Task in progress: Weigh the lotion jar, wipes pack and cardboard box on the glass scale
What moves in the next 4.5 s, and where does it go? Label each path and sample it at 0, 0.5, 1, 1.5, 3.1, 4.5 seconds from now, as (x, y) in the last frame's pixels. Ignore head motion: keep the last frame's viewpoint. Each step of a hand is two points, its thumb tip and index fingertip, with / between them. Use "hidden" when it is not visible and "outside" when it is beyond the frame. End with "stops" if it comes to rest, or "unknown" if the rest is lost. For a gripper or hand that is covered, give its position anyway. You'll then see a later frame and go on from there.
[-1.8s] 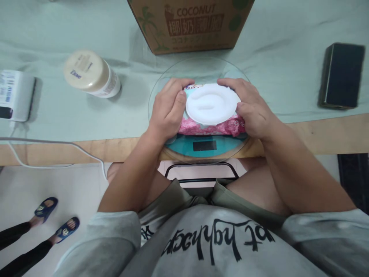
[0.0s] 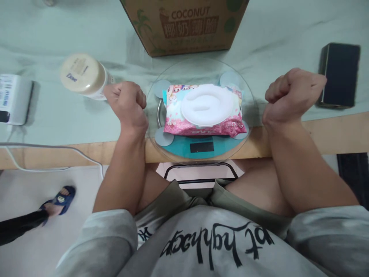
pink wipes pack with white lid: (204, 110) (203, 109) (203, 108) (258, 92) (299, 80) (299, 80)
Dove lotion jar: (86, 76) (86, 76) (86, 76) (86, 76) (87, 75) (206, 102)
left hand: (134, 77)/(127, 100) (150, 81)/(138, 104) (149, 77)/(137, 102) (149, 77)/(136, 102) (103, 93)/(57, 60) (160, 86)/(147, 103)
right hand: (286, 76)/(292, 92) (212, 135)/(221, 79) (210, 128)/(215, 93) (261, 106)/(284, 85) (203, 121)/(200, 108) (231, 105)/(218, 92)

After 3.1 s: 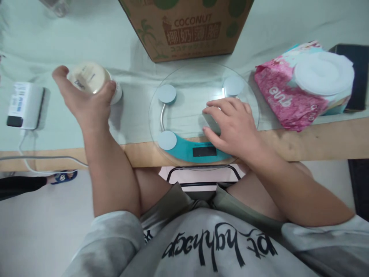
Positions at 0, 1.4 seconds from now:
Dove lotion jar: (93, 82) (209, 107)
left hand: (108, 98)/(67, 68) (164, 91)/(151, 107)
right hand: (206, 126)/(203, 112) (234, 109)/(221, 96)

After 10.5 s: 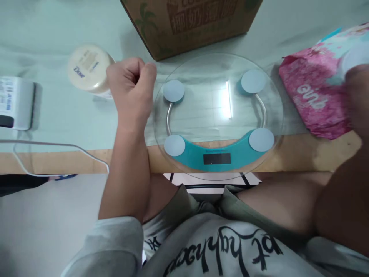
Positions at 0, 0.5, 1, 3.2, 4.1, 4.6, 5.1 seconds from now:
pink wipes pack with white lid: hidden hidden hidden (335, 60) (349, 67) stops
Dove lotion jar: (91, 71) (91, 71) (91, 71) (91, 71) (100, 70) (187, 81) (223, 103)
left hand: (151, 64)/(139, 89) (157, 70)/(149, 90) (144, 65)/(135, 88) (174, 82)/(158, 100) (110, 81)/(81, 58) (187, 135)/(144, 36) unknown

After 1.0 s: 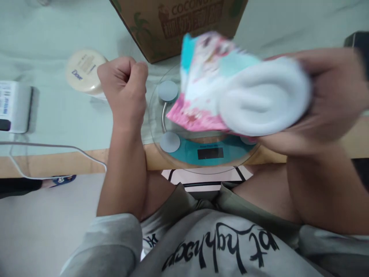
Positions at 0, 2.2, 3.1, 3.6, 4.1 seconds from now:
pink wipes pack with white lid: hidden (311, 61) (317, 66) stops
Dove lotion jar: (85, 72) (85, 72) (98, 73) (177, 80) (214, 101)
left hand: (140, 68)/(131, 89) (169, 83)/(153, 100) (107, 84)/(79, 62) (181, 131)/(138, 42) unknown

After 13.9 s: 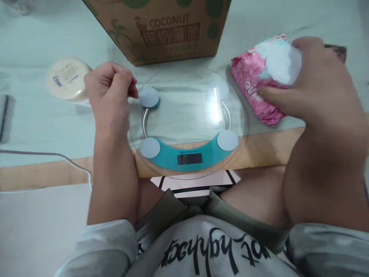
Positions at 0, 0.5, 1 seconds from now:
left hand: (125, 80)/(131, 83) (123, 79)/(130, 81) (108, 90)/(114, 98)
right hand: (258, 95)/(293, 44) (263, 75)/(316, 34) unknown

